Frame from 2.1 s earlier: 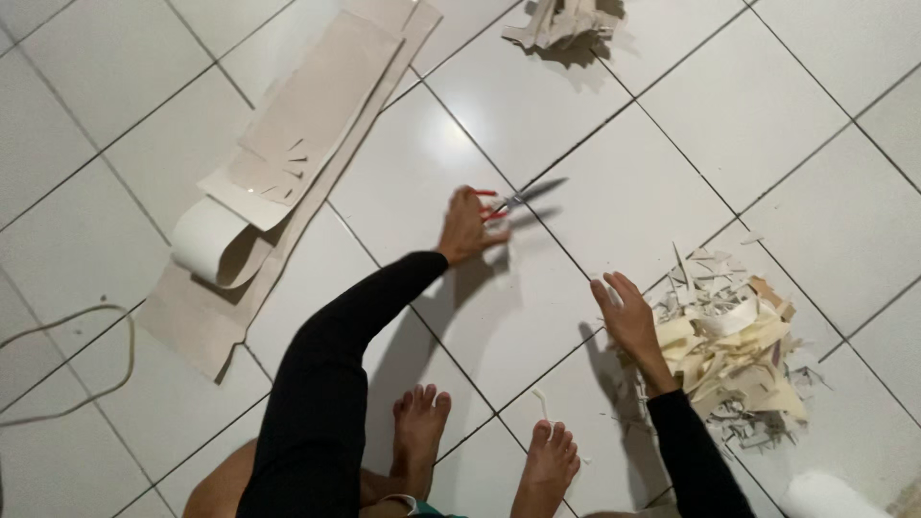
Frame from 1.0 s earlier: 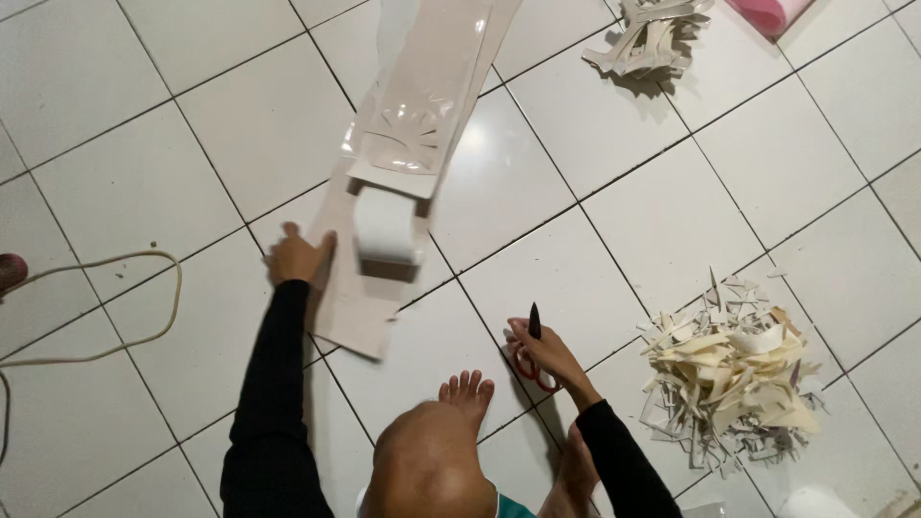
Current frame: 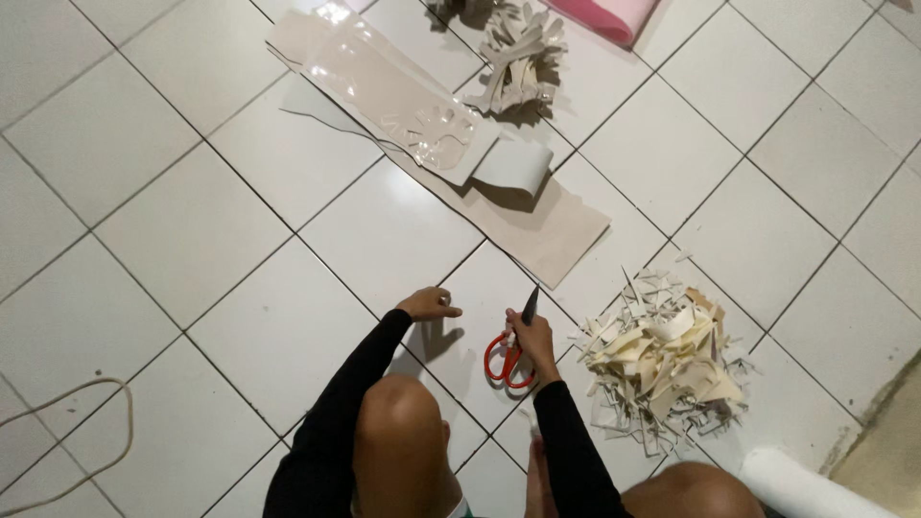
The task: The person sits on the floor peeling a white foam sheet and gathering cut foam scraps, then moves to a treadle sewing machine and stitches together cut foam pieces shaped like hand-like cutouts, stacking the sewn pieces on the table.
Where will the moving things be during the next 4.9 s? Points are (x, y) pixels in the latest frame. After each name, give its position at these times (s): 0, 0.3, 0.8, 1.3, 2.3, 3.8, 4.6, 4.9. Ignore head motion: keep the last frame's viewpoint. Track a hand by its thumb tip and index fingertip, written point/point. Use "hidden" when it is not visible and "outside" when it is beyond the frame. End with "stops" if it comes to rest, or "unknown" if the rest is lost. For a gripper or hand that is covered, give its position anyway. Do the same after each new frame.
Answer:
red-handled scissors: (517, 342) (528, 325) outside hidden hidden hidden hidden hidden
left hand: (489, 311)/(464, 292) (425, 249)/(406, 227) outside unknown
right hand: (490, 281)/(489, 301) (501, 229)/(490, 270) outside unknown

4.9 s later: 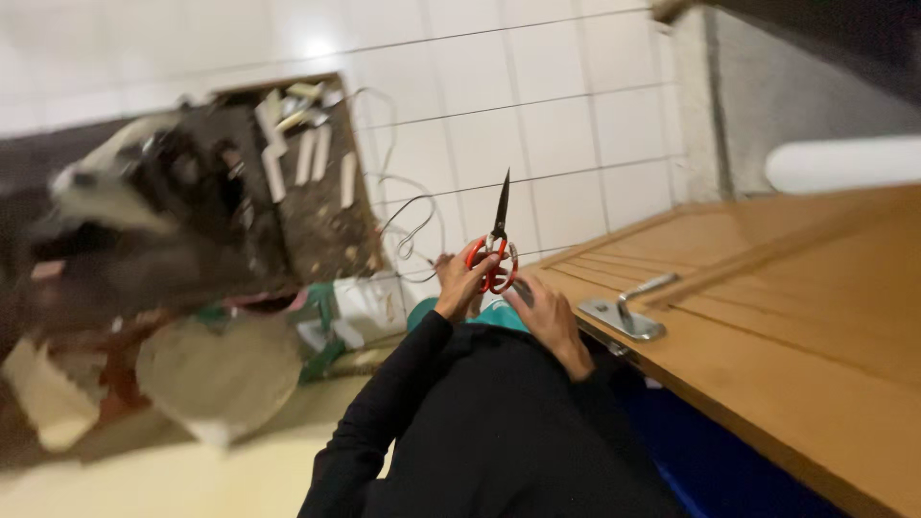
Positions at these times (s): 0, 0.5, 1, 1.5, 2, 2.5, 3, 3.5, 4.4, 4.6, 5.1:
red-handled scissors: (497, 243) (370, 273) (290, 239) stops
folded cream foam strip: (50, 396) (50, 396) (50, 396) (50, 396) (50, 396) (50, 396) (50, 396) (50, 396) (37, 380) (3, 345) (162, 224)
left hand: (497, 251)/(497, 229) (363, 280)/(363, 263) (218, 297)/(214, 283) (78, 265)/outside (73, 237)/outside (97, 245)/(34, 218) (103, 252)/(58, 230) (33, 300)/(3, 288) outside outside (33, 305)/outside
right hand: (503, 292)/(514, 278) (364, 298)/(356, 258) (257, 251)/(266, 207) (116, 304)/(116, 260) (23, 273)/outside (103, 268)/(67, 230) (103, 262)/(81, 234) (11, 305)/outside outside outside (80, 290)/(70, 250)

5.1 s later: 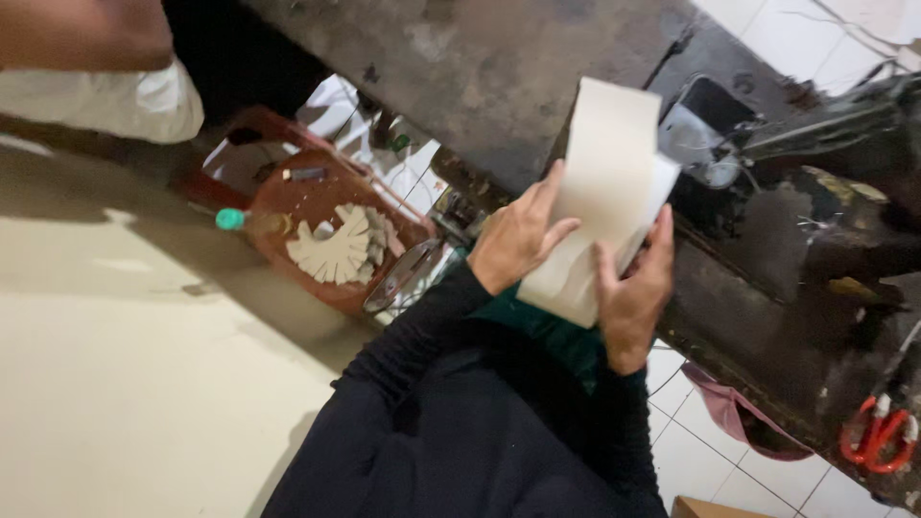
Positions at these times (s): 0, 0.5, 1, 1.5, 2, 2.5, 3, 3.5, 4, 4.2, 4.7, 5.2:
folded cream foam strip: (607, 199) (658, 160) stops
fanned stack of white cutouts: (343, 246) (343, 246) (348, 242) (350, 209) (510, 120) (592, 81) (642, 113) (624, 99) (577, 82) (555, 95) (566, 88) (586, 90)
pink branched cutout: hidden hidden hidden hidden hidden hidden (544, 54) (489, 74) (469, 46) (454, 64) (426, 96) (463, 88)
white branched cutout: hidden hidden hidden hidden hidden hidden (525, 103) (522, 158) stops
left hand: (579, 222)/(559, 154) (286, 209)/(257, 222) (316, 228)/(311, 245) (277, 226)/(285, 243) (438, 158)/(432, 99) (528, 106)/(526, 66) (494, 75)/(485, 63) (447, 84)/(445, 55) (485, 78)/(479, 29) unknown
right hand: (603, 240)/(669, 205) (372, 247)/(372, 225) (274, 234)/(297, 198) (331, 205)/(322, 206) (535, 150)/(502, 129) (623, 102)/(593, 89) (669, 157)/(642, 124) (652, 128)/(632, 104) (584, 84)/(584, 67) (557, 102)/(553, 81) (572, 100)/(554, 81) (604, 109)/(593, 91)

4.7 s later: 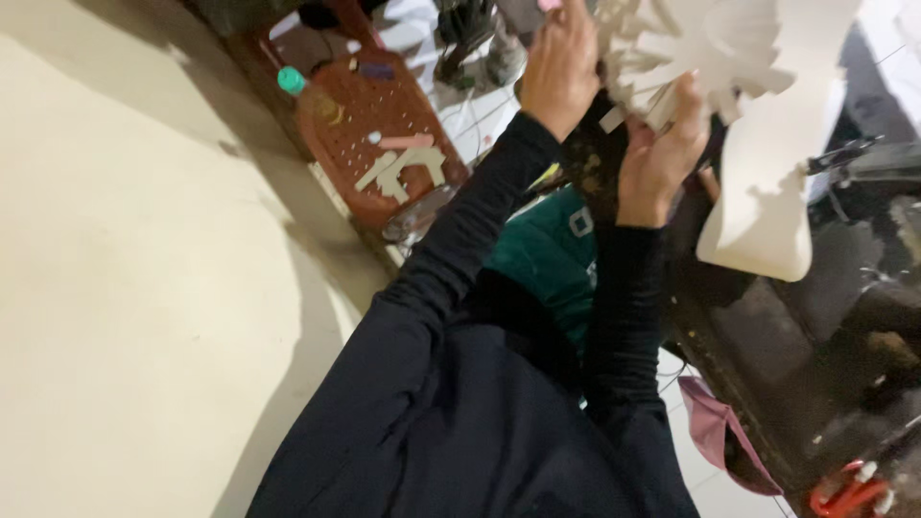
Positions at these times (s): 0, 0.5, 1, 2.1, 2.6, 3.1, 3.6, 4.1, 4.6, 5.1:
folded cream foam strip: (773, 151) (773, 151) (773, 151) (773, 151) (786, 129) (695, 165) (386, 56) (393, 129) stops
fanned stack of white cutouts: (691, 50) (720, 57) (529, 102) outside outside stops
pink branched cutout: (550, 6) (591, 10) (393, 70) (409, 149) stops
white branched cutout: (613, 115) (613, 115) (417, 90) hidden (426, 173) (426, 173) hidden hidden hidden hidden
oil bottle with green cap: (312, 98) (312, 98) (312, 98) (312, 98) (312, 98) (312, 98) (312, 98) (312, 98) (529, 138) (629, 263)
left hand: (588, 36)/outside (592, 47)/(569, 33) (420, 90)/(419, 86) (652, 15)/outside (680, 126)/(690, 90) (682, 232)/(685, 147) (383, 104)/(377, 63) (343, 103)/(328, 78) (532, 154)/(550, 125) (719, 196)/(770, 149)
right hand: (710, 50)/(690, 31) (736, 74)/(726, 57) (542, 108)/(544, 108) (655, 49)/(734, 8) (732, 199)/(809, 193) (654, 259)/(696, 240) (502, 170)/(521, 139) (399, 216)/(397, 169) (524, 203)/(577, 134) (625, 267)/(639, 248)

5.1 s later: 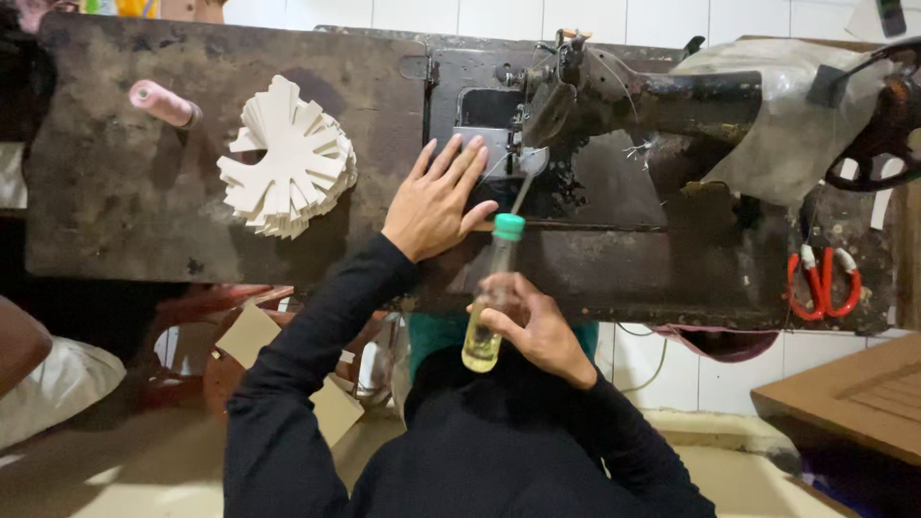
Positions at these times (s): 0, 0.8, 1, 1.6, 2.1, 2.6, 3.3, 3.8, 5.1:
fanned stack of white cutouts: (288, 158) (288, 158) (288, 158) (288, 158) (288, 158) (288, 158) (288, 158) (282, 113) (314, 117)
oil bottle with green cap: (492, 299) (476, 280) (478, 279) (457, 289) (178, 384) (204, 425) (222, 426) stops
metal slide plate: (486, 148) (468, 155) (470, 156) (479, 150) stops
left hand: (489, 205)/(480, 149) (463, 155)/(451, 146) (459, 157)/(450, 146) (435, 160)/(441, 134) (185, 375)/(161, 369) (200, 397)/(161, 413) (243, 179)/(154, 156) (268, 113)/(229, 101) (294, 119)/(278, 125)
right hand: (486, 315)/(484, 287) (487, 269)/(462, 267) (489, 272)/(465, 269) (446, 321)/(452, 263) (230, 381)/(178, 349) (282, 376)/(258, 345) (379, 255)/(379, 200) (340, 182)/(345, 108) (528, 161)/(540, 148)

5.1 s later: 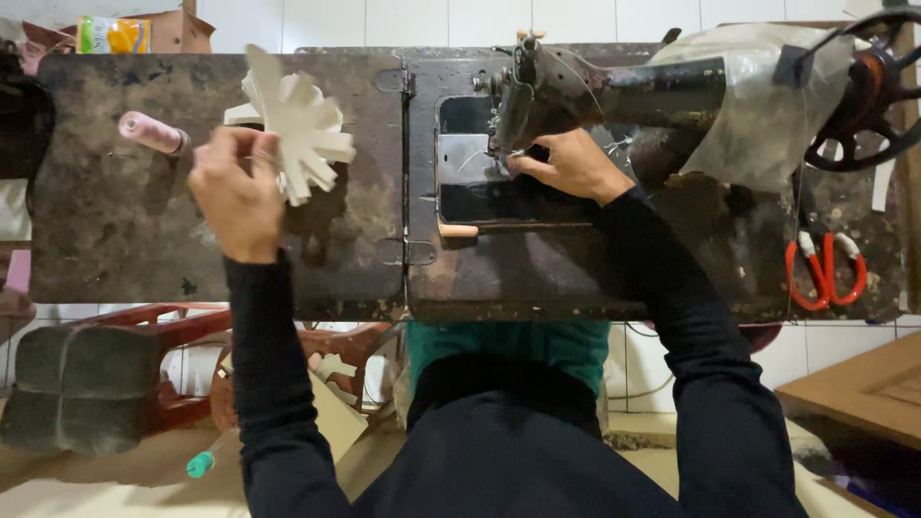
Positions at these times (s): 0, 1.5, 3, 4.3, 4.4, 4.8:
single white foam cutout: (288, 122) (498, 222) (479, 212) (489, 210) stops
left hand: (273, 135)/(259, 143) (499, 214)/(490, 193) (494, 207)/(490, 190) stops
right hand: (513, 162)/(525, 148) (527, 152)/(533, 144) (533, 143)/(537, 153) (515, 164)/(550, 168) (515, 161)/(523, 148) (514, 166)/(535, 164)

